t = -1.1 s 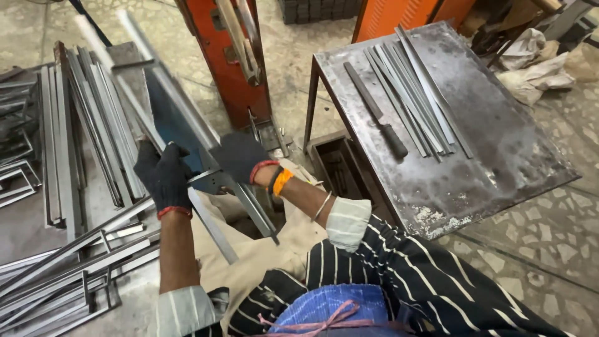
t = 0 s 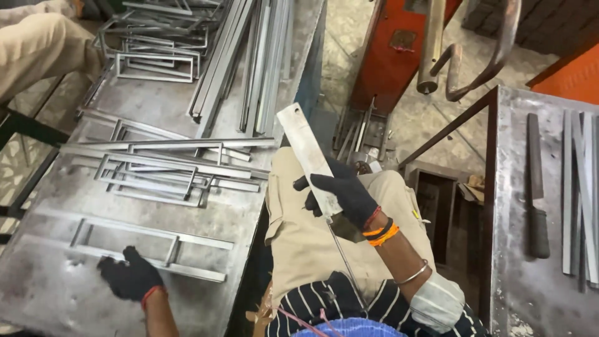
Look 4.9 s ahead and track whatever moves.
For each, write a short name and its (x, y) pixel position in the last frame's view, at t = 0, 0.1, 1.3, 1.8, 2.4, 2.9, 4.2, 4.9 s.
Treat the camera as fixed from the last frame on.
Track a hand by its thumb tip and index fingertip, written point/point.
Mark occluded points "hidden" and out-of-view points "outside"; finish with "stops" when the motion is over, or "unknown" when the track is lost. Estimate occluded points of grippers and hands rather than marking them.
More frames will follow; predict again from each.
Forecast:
flat metal plate with a hole: (309, 159) (320, 156) (348, 157) (343, 152) (360, 88) (371, 91) (326, 136) (333, 129)
long metal angle strip: hidden hidden (254, 70) (268, 81) (348, 44) (359, 109) (325, 155) (331, 145)
ladder-shaped metal frame: (173, 154) (173, 154) (173, 154) (173, 154) (173, 154) (173, 154) (177, 150) (241, 48)
left hand: (127, 248)/(122, 248) (154, 216)/(148, 212) (244, 139)/(236, 143) (275, 123)/(276, 131) (340, 157)/(345, 150) (329, 118)/(339, 112) (194, 144)/(199, 140) (234, 53)/(233, 50)
right hand: (314, 178)/(303, 161) (324, 172)/(314, 157) (346, 166)/(338, 158) (341, 163)/(335, 155) (350, 112)/(359, 106) (363, 117)/(375, 108) (350, 167)/(327, 188) (351, 167)/(333, 184)

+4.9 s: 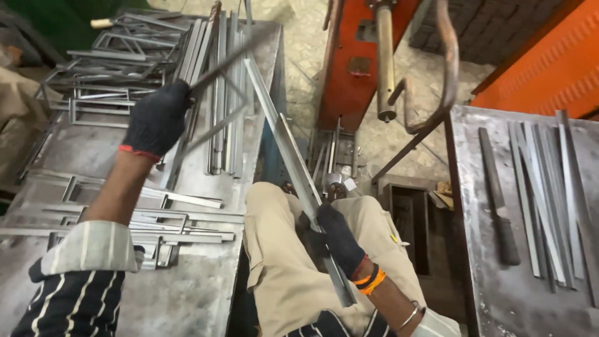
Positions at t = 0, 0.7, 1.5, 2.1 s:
flat metal plate with a hole: (299, 167) (338, 175) (437, 189) (430, 192)
long metal angle strip: (299, 183) (335, 195) (430, 209) (426, 206)
ladder-shaped metal frame: (192, 108) (324, 176) (471, 192) (457, 182)
left hand: (189, 102)/(188, 100) (286, 134)/(282, 112) (385, 176)/(378, 129) (381, 184)/(375, 142)
right hand: (322, 204)/(307, 222) (352, 219)/(344, 227) (437, 242)/(416, 253) (427, 247)/(407, 263)

